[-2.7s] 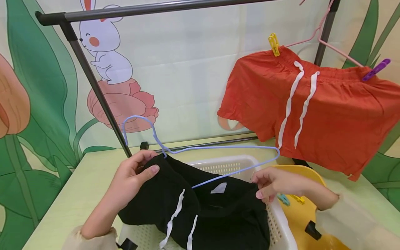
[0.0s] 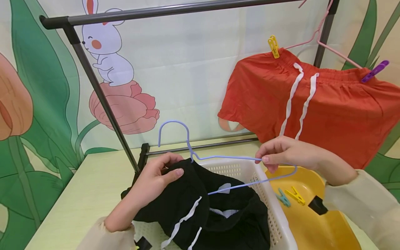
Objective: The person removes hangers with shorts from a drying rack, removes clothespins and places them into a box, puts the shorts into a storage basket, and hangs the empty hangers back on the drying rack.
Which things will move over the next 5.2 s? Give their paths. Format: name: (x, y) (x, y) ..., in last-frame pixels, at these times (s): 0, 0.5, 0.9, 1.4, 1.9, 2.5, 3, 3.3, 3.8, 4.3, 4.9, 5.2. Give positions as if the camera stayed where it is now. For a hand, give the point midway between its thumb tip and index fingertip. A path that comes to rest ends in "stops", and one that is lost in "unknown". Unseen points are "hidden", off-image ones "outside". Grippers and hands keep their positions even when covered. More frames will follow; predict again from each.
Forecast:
blue wire hanger: (208, 170) (213, 171) (218, 173) (225, 173) (232, 173) (241, 170) (246, 166) (250, 164) (258, 160) (267, 157) (276, 153) (278, 143)
left hand: (182, 161) (189, 165) (191, 168) (189, 174) (183, 177) (175, 177) (174, 177) (174, 179) (173, 181) (172, 183) (171, 188) (170, 191)
right hand: (249, 159) (255, 158) (261, 158) (266, 158) (273, 157) (283, 155) (288, 152) (293, 150) (303, 147) (312, 143) (322, 139) (324, 137)

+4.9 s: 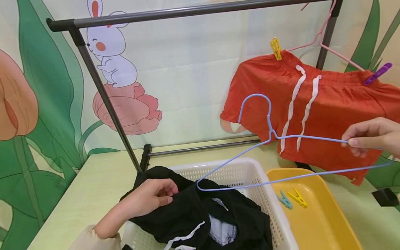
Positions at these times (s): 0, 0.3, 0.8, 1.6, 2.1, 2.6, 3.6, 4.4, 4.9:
blue wire hanger: (278, 155) (280, 145) (271, 135) (260, 112) (261, 100) (262, 82) (255, 60) (254, 67) (254, 73)
left hand: (173, 189) (172, 191) (166, 193) (151, 188) (144, 186) (142, 181) (137, 183) (137, 180) (135, 173)
right hand: (324, 141) (326, 139) (312, 135) (297, 122) (295, 117) (295, 104) (287, 86) (278, 90) (277, 93)

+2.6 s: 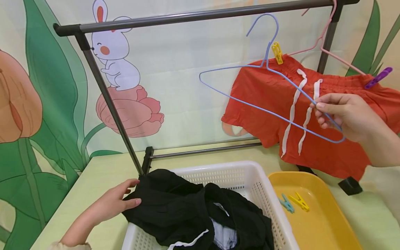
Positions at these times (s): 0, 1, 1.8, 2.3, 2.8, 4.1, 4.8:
black shorts with white drawstring: (200, 214) (200, 214) (200, 213) (200, 213) (202, 215) (208, 218) (208, 219)
blue wire hanger: (264, 85) (257, 64) (256, 71) (255, 76) (256, 76) stops
left hand: (144, 183) (139, 185) (138, 182) (137, 175) (155, 180) (173, 209) (179, 219)
right hand: (296, 108) (288, 89) (279, 93) (278, 96) (280, 99) (294, 97) (306, 90)

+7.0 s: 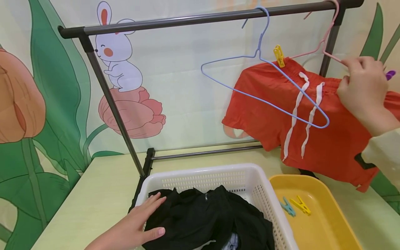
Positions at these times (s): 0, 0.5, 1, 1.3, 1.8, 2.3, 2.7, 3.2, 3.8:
red shorts with white drawstring: (314, 118) (313, 118) (312, 118) (312, 118) (314, 118) (317, 116) (317, 111) (323, 113) (333, 121)
pink wire hanger: (322, 51) (322, 51) (322, 50) (322, 50) (323, 50) (327, 46) (333, 37) (343, 37) (355, 43)
yellow clothespin: (279, 56) (279, 56) (279, 56) (279, 56) (280, 56) (284, 53) (288, 44) (294, 44) (302, 53)
right hand: (326, 73) (326, 73) (328, 74) (327, 74) (328, 72) (332, 67) (335, 62) (347, 62) (358, 71)

